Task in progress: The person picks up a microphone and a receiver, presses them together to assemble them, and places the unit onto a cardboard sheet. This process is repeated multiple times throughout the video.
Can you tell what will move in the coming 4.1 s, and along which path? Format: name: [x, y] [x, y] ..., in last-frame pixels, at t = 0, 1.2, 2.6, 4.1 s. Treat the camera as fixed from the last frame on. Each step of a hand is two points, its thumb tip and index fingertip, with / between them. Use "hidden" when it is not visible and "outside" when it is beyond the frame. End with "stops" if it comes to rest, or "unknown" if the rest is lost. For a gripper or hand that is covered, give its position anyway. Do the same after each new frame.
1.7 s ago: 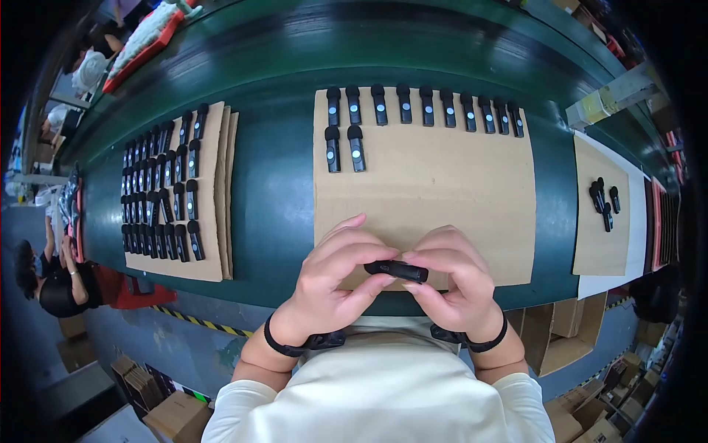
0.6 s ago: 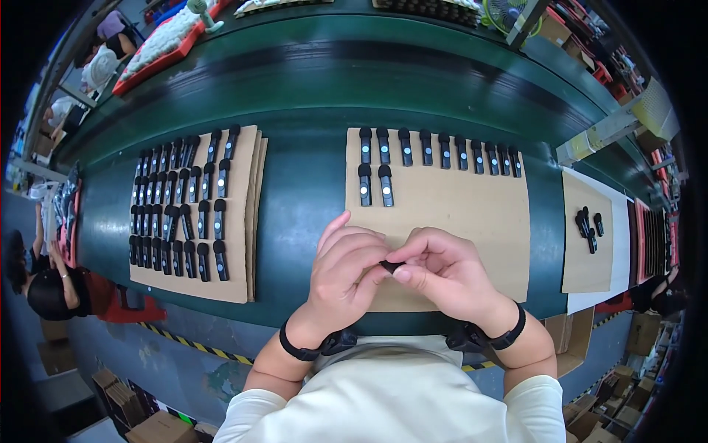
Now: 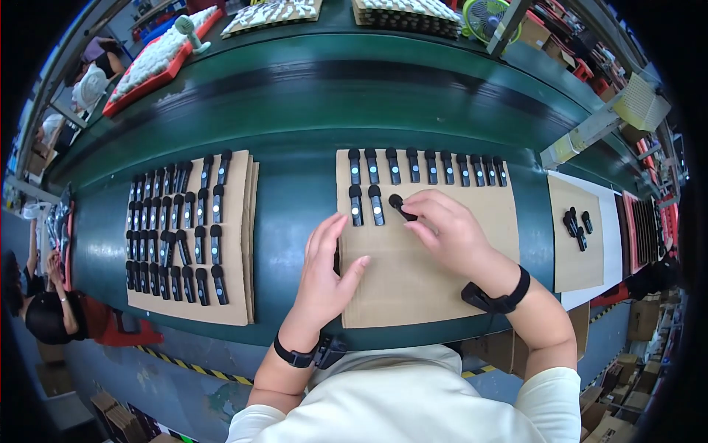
left hand: [365, 260]/[344, 218] [186, 292]/[191, 280] [321, 347]/[333, 340] outside
right hand: [410, 228]/[406, 211] [569, 252]/[573, 242] [573, 228]/[576, 221] [580, 224]/[583, 218]

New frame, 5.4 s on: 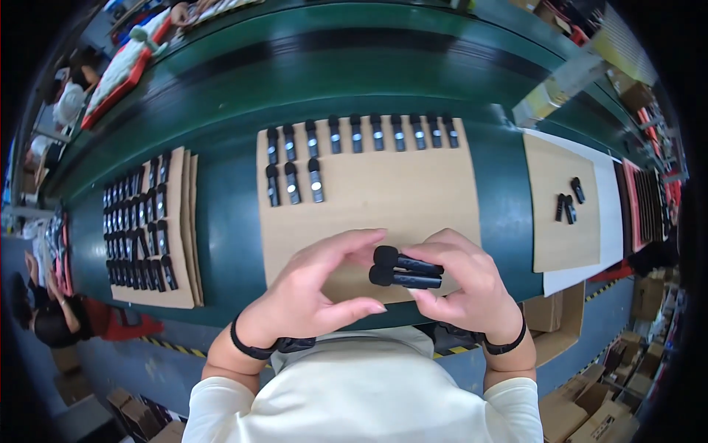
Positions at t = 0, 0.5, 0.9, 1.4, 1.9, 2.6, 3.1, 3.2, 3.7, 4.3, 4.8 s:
black wireless microphone: [405, 279] [331, 295] [317, 301] [323, 302] [327, 301] [328, 289] [333, 287] [334, 287] [326, 295] [329, 278] [339, 183]
black wireless microphone: [407, 261] [340, 282] [325, 288] [328, 289] [330, 287] [313, 277] [321, 288] [320, 286] [316, 294] [317, 279] [305, 241]
left hand: [381, 293]/[382, 246] [326, 307]/[318, 263] [319, 303]/[305, 270] [319, 297]/[308, 268] [325, 287]/[313, 260] [320, 296]/[308, 267] [321, 299]/[321, 267] [320, 301]/[319, 265] [321, 304]/[313, 280] [320, 287]/[312, 268] [297, 250]/[295, 235]
right hand: [415, 288]/[407, 250] [341, 304]/[338, 270] [330, 305]/[322, 277] [329, 305]/[323, 275] [331, 305]/[324, 274] [337, 302]/[347, 278] [340, 295]/[340, 267] [339, 296]/[335, 265] [333, 300]/[327, 281] [341, 284]/[330, 264] [357, 209]/[347, 197]

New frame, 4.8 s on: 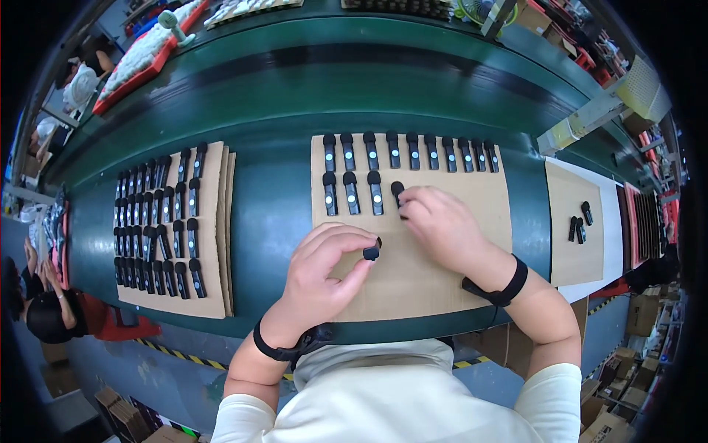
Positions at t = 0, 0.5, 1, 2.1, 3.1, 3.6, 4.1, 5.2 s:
black wireless microphone: [372, 251] [375, 253] [409, 220] [416, 190] stops
black wireless microphone: hidden hidden hidden hidden [568, 229] [563, 232] [448, 305] [404, 308]
black wireless microphone: hidden hidden hidden hidden [572, 226] [567, 230] [450, 299] [402, 294]
left hand: [363, 260]/[368, 245] [364, 264]/[368, 249] [345, 237]/[339, 214] [304, 222]/[296, 191] unknown
right hand: [412, 223]/[406, 211] [402, 236]/[397, 216] [411, 237]/[403, 217] [511, 226]/[515, 212] [565, 234]/[573, 230] [563, 239]/[569, 226] [459, 310]/[451, 277] [404, 312]/[411, 285]

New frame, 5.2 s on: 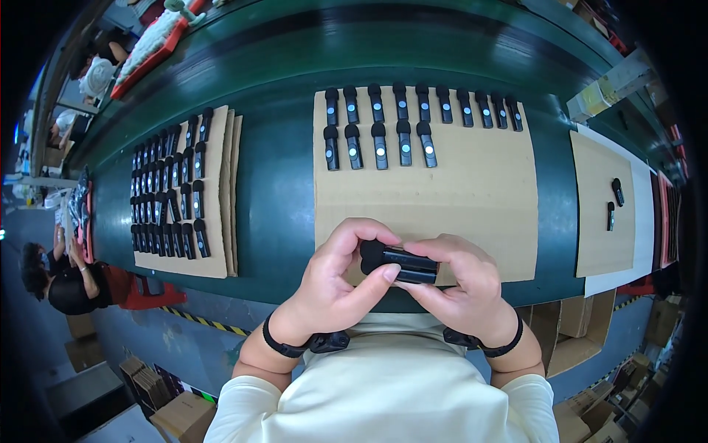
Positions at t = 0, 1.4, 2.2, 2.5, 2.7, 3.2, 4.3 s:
black wireless microphone: [400, 272] [420, 255] [412, 260] [417, 262] [418, 260] [460, 150] [450, 144]
black wireless microphone: [399, 256] [387, 256] [393, 254] [395, 258] [398, 255] [397, 238] [471, 166]
left hand: [392, 271]/[389, 239] [391, 264]/[392, 230] [393, 264]/[394, 228] [397, 268]/[395, 244] [397, 264]/[401, 243] [396, 250]/[398, 228] [349, 230]/[348, 203]
right hand: [403, 279]/[408, 246] [417, 276]/[427, 240] [411, 265]/[413, 233] [413, 269]/[419, 247] [419, 265]/[426, 245] [470, 173]/[468, 153] [475, 182]/[473, 163]

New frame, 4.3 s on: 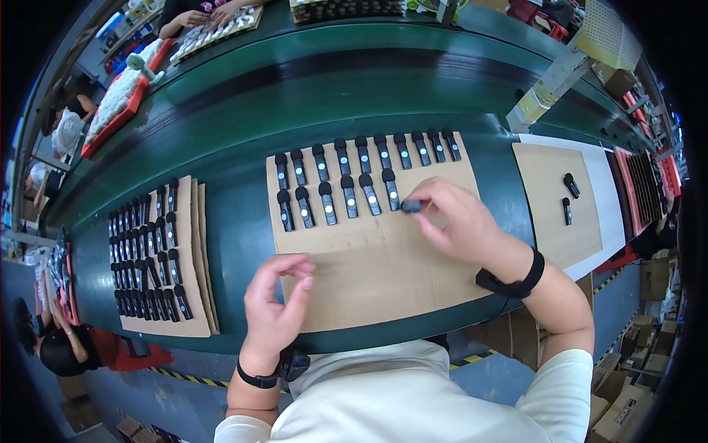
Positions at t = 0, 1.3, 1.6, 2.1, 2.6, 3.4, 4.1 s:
black wireless microphone: [413, 206] [413, 186] stops
black wireless microphone: [566, 212] [567, 210] [527, 201] [392, 305] [373, 308] [368, 302] [371, 302]
left hand: [311, 283]/[305, 260] [256, 267]/[240, 237] [267, 278]/[260, 257] [374, 318]/[372, 291] [370, 318]/[361, 294] [370, 313]/[360, 291] [375, 315]/[370, 284]
right hand: [419, 219]/[414, 203] [565, 213]/[572, 205] [517, 212]/[523, 201] [394, 313]/[395, 294] [380, 314]/[382, 293] [385, 311]/[388, 289] [383, 312]/[378, 293]

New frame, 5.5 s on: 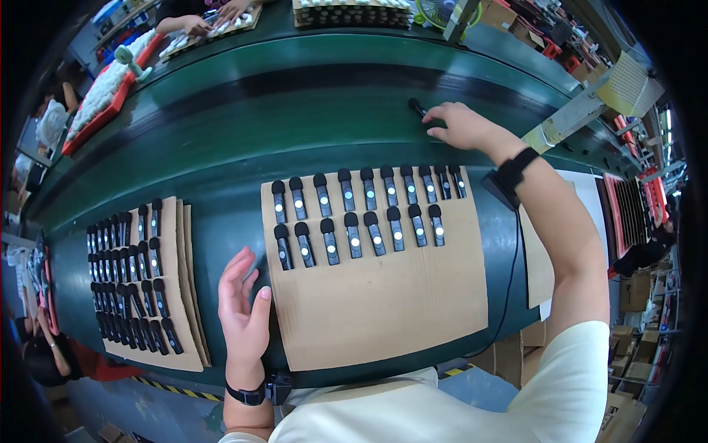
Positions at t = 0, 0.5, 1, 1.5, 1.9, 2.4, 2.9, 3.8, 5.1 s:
black wireless microphone: [420, 111] [399, 179] [366, 338] [371, 348] [371, 347] [371, 348] [373, 350] [377, 351] [362, 343]
left hand: [267, 290]/[250, 258] [283, 315]/[267, 283] [360, 363]/[354, 345] [366, 376]/[356, 356] [364, 372]/[360, 355] [361, 373]/[363, 357] [363, 376]/[362, 363] [364, 370]/[362, 370] [350, 367]/[338, 360]
right hand: [433, 132]/[429, 121] [421, 204]/[407, 190] [387, 360]/[384, 346] [378, 369]/[377, 356] [376, 370]/[381, 354] [379, 370]/[381, 357] [378, 374]/[379, 354] [372, 377]/[370, 360] [405, 342]/[364, 336]

